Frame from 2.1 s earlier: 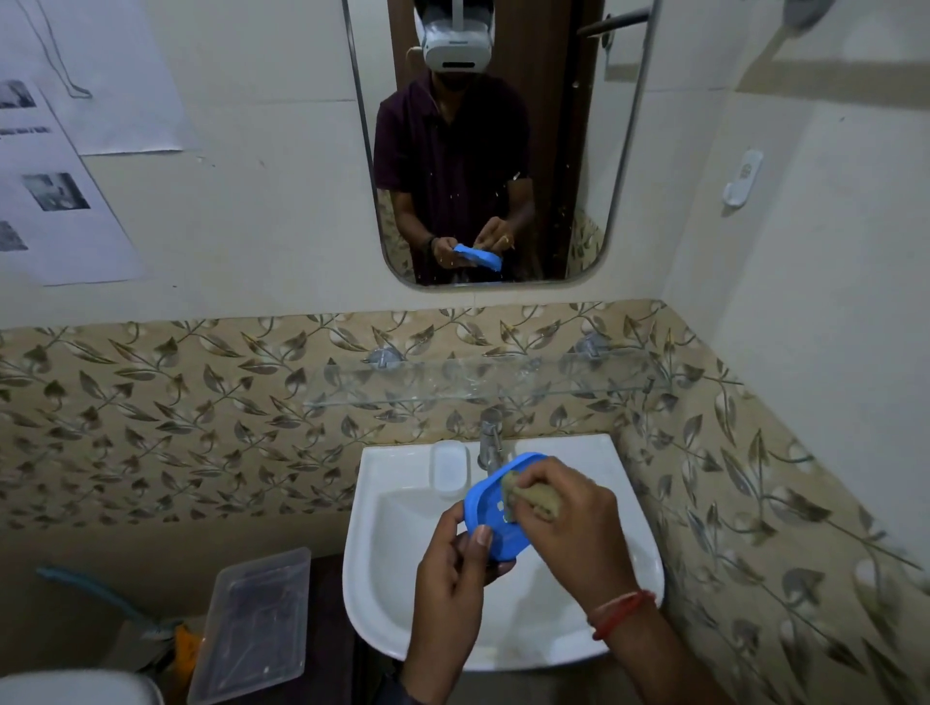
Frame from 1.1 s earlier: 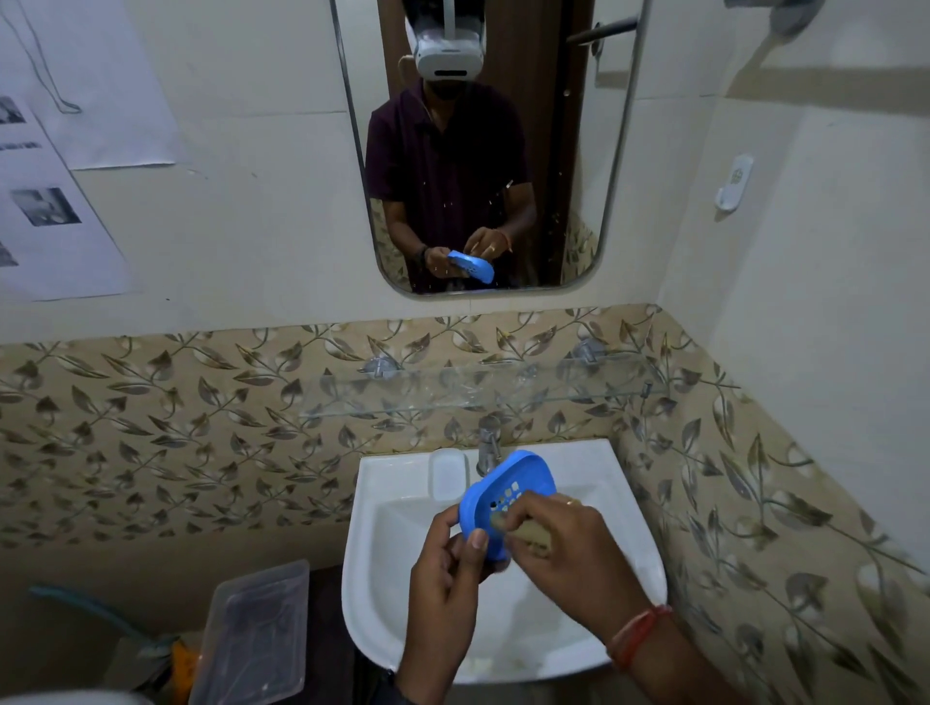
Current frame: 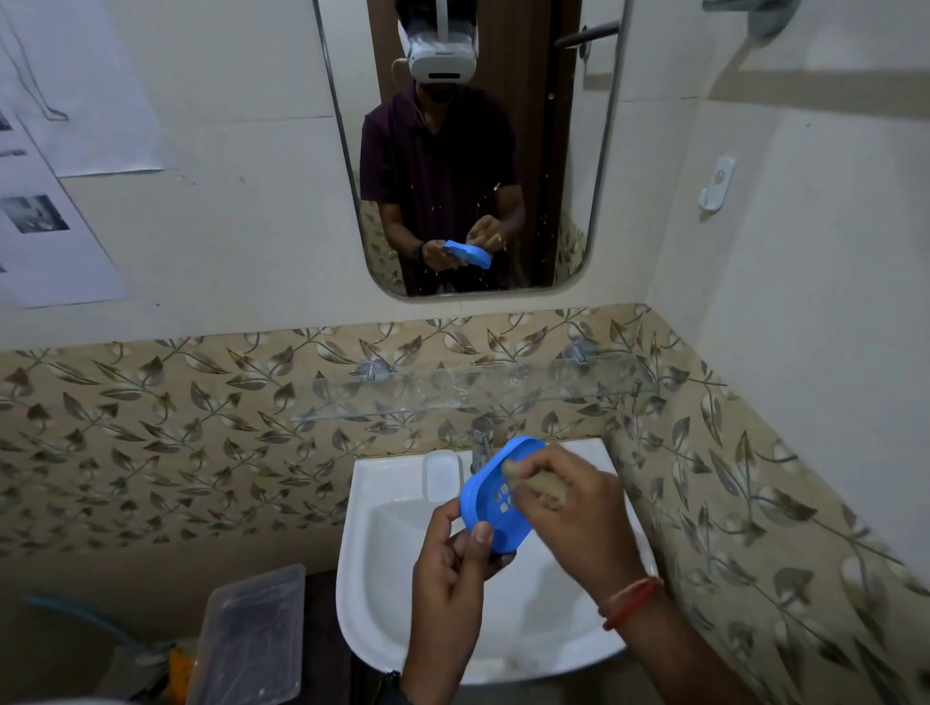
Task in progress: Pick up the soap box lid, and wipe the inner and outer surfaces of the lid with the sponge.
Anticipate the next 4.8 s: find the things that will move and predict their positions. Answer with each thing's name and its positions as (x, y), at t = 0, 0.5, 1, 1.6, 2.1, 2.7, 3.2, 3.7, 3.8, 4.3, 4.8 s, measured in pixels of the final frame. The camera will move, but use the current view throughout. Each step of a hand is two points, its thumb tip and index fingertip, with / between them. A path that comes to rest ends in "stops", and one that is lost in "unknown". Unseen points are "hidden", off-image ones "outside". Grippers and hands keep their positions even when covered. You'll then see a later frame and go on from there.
blue slotted soap box base: (501, 494) (497, 488) (496, 491) (498, 504) (502, 485) (478, 515) (480, 503) (482, 506) (483, 511) (463, 515) (473, 525)
olive green sponge pad: (538, 483) (510, 517) (511, 521) (535, 485) (505, 527) (505, 543) (500, 545) (503, 548) (537, 509) (564, 531) (544, 512)
left hand: (484, 522)/(483, 501) (474, 518)/(481, 498) (470, 522)/(476, 500) (478, 523)/(478, 508) (472, 522)/(477, 504) (449, 552)/(452, 525) (458, 538)/(456, 519) (458, 545)/(456, 520) (461, 546)/(455, 522) (433, 555)/(437, 537) (481, 549)/(469, 531)
right hand: (517, 484)/(526, 479) (493, 524)/(492, 518) (495, 527)/(491, 523) (521, 491)/(521, 483) (489, 532)/(488, 528) (494, 553)/(493, 542) (470, 551)/(487, 542) (479, 551)/(490, 550) (515, 501)/(528, 505) (553, 499)/(568, 499) (518, 519)/(536, 477)

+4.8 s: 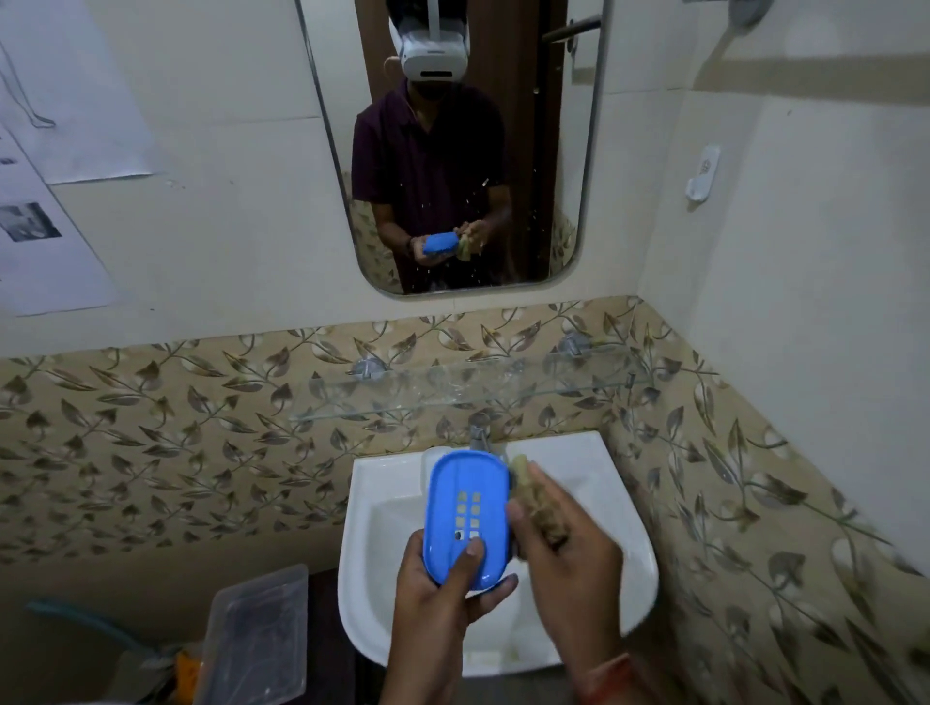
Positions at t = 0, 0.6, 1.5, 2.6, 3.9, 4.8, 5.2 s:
blue slotted soap box base: (468, 517) (472, 523) (495, 547) (482, 568) (493, 573) (492, 566) (491, 575)
olive green sponge pad: (536, 503) (527, 500) (559, 512) (513, 528) (522, 538) (524, 523) (518, 535)
left hand: (475, 541)/(464, 524) (489, 539)/(482, 527) (513, 564)/(494, 549) (490, 567)/(494, 555) (499, 570)/(503, 542) (506, 553)/(516, 539) (504, 554)/(514, 536)
right hand: (511, 510)/(528, 469) (514, 518)/(522, 461) (535, 515)/(543, 486) (501, 552)/(488, 509) (517, 562)/(509, 512) (523, 536)/(514, 489) (519, 548)/(508, 503)

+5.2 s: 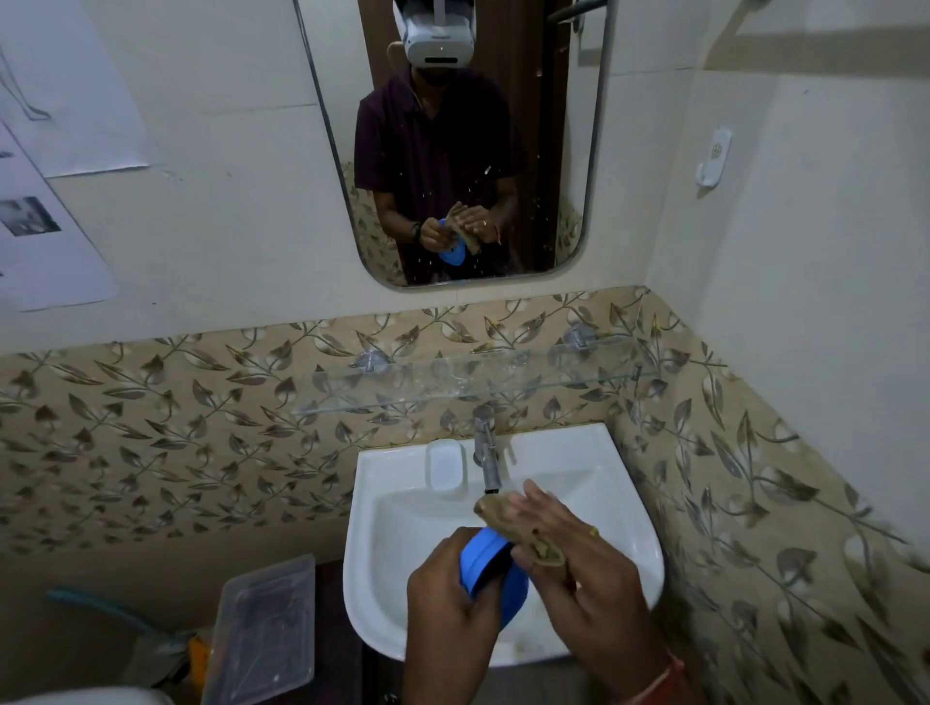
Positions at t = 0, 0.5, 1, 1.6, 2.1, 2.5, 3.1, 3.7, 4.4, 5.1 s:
blue slotted soap box base: (493, 571) (499, 574) (520, 578) (496, 582) (474, 586) (481, 584) (495, 555) (443, 532) (444, 557) (438, 545)
olive green sponge pad: (520, 532) (533, 549) (573, 536) (512, 573) (521, 548) (520, 548) (579, 546) (490, 561) (476, 552) (436, 597)
left hand: (506, 550)/(516, 532) (520, 563)/(516, 555) (508, 575)/(504, 565) (491, 588)/(493, 570) (488, 573)/(450, 494) (490, 579)/(456, 502) (479, 543)/(468, 522) (462, 525)/(485, 509) (394, 502)/(482, 508) (388, 505)/(478, 519)
right hand: (520, 544)/(510, 499) (527, 553)/(516, 513) (554, 538)/(553, 505) (515, 592)/(460, 558) (530, 566)/(487, 521) (535, 553)/(492, 511) (577, 512)/(548, 499) (465, 570)/(456, 527) (487, 557)/(466, 518) (459, 609)/(410, 569)

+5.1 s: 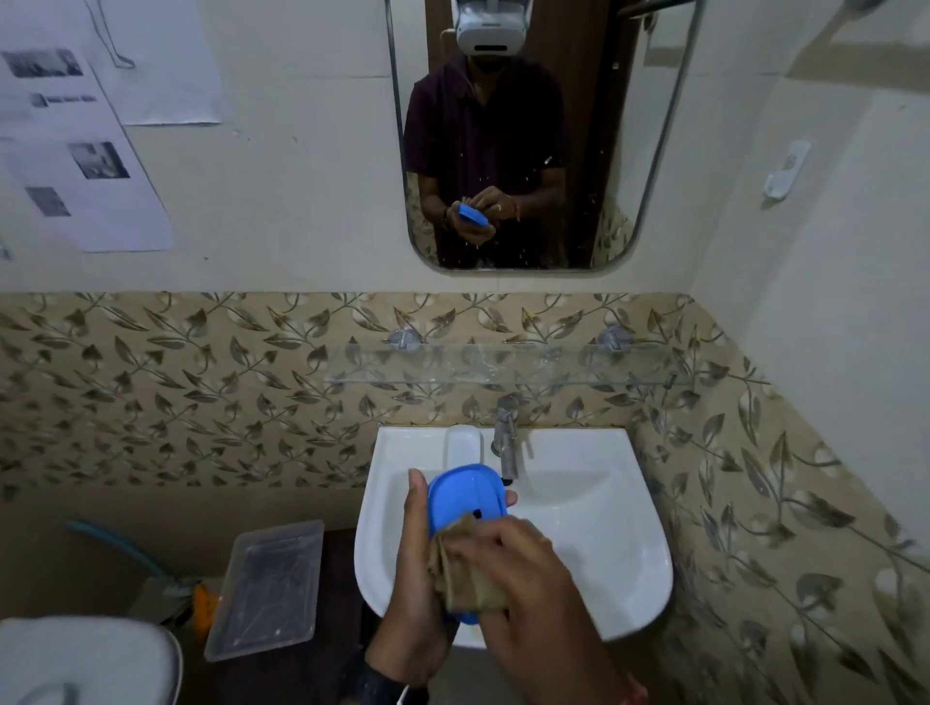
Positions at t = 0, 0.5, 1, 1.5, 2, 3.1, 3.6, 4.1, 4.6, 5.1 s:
blue slotted soap box base: (466, 520) (479, 530) (465, 543) (452, 540) (455, 533) (474, 535) (466, 510) (479, 521) (457, 508) (471, 509)
olive green sponge pad: (465, 568) (473, 598) (472, 637) (466, 644) (483, 541) (495, 494) (501, 546) (519, 498) (481, 549) (535, 505)
left hand: (424, 475)/(505, 502) (435, 480)/(520, 512) (409, 474)/(497, 506) (395, 472)/(489, 495) (405, 472)/(490, 484) (457, 500)/(481, 483) (430, 499)/(455, 486) (441, 495)/(460, 478) (433, 497)/(442, 470) (450, 515)/(448, 484)
right hand: (486, 583)/(442, 538) (503, 606)/(456, 556) (503, 627)/(455, 589) (483, 631)/(454, 600) (504, 573)/(480, 530) (512, 523)/(483, 470) (511, 576)/(464, 550) (543, 522)/(514, 465) (507, 573)/(469, 564) (540, 511)/(517, 483)

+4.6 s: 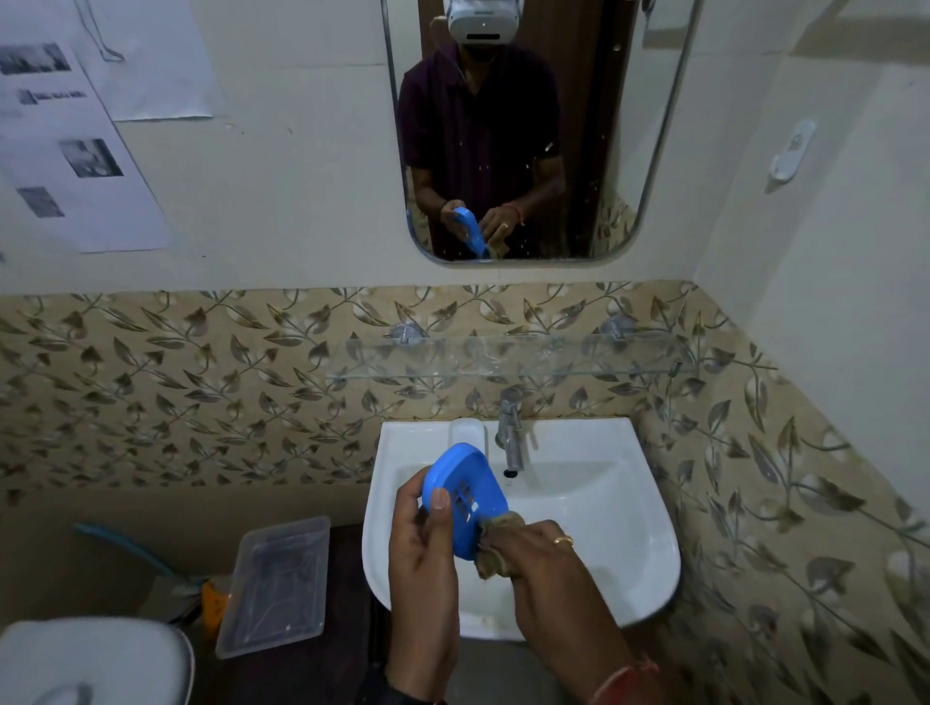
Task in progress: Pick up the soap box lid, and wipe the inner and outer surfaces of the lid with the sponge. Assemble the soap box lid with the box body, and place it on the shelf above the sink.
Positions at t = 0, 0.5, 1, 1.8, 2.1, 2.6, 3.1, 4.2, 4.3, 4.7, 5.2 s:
blue slotted soap box base: (466, 501) (481, 502) (478, 475) (493, 473) (475, 478) (464, 472) (447, 434) (384, 459) (398, 459) (473, 495) (498, 496)
olive green sponge pad: (498, 544) (552, 511) (577, 507) (525, 505) (526, 566) (603, 445) (593, 433) (605, 446) stops
white soap box lid with printed label: (466, 433) (466, 433) (466, 433) (466, 433) (466, 433) (466, 433) (466, 433) (478, 530) (490, 556) (530, 516) (534, 509)
left hand: (442, 491)/(450, 464) (459, 509)/(457, 477) (466, 490)/(471, 457) (484, 487)/(484, 460) (455, 484)/(448, 462) (456, 474)/(447, 461) (429, 435)/(427, 425) (379, 469)/(361, 454) (384, 464)/(370, 448) (465, 507)/(449, 477) (505, 534)/(506, 491)
right hand: (517, 565)/(479, 557) (549, 503)/(526, 475) (590, 526)/(580, 472) (540, 512)/(513, 476) (547, 560)/(515, 519) (615, 429)/(604, 432) (588, 416)/(611, 419) (465, 547)/(489, 542) (469, 602)/(500, 573) (500, 571)/(541, 488) (508, 543)/(551, 467)

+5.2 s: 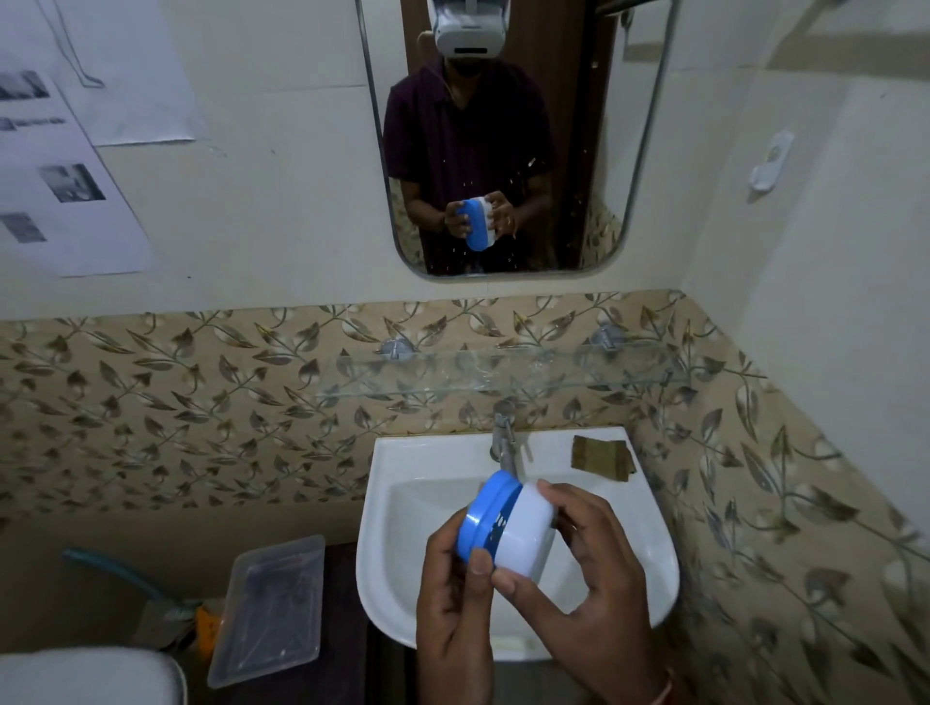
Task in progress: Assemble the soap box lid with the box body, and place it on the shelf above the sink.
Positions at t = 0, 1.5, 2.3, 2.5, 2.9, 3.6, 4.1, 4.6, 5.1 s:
blue slotted soap box base: (487, 520) (479, 507) (496, 556) (507, 560) (515, 532) (503, 365) stops
white soap box lid with printed label: (523, 533) (530, 524) (526, 550) (520, 543) (520, 504) (502, 342) (502, 348) stops
left hand: (494, 560)/(495, 514) (490, 532)/(498, 486) (505, 543)/(499, 522) (483, 530)/(490, 509) (501, 508)/(476, 488) (489, 355)/(474, 347) (486, 350)/(470, 348) (587, 472)/(597, 450) (577, 495)/(586, 470)
right hand: (498, 569)/(540, 488) (512, 565)/(528, 470) (508, 610)/(501, 493) (539, 525)/(538, 476) (551, 532)/(573, 499) (523, 368)/(528, 339) (523, 369)/(532, 350) (625, 442)/(623, 446) (603, 512)/(604, 469)

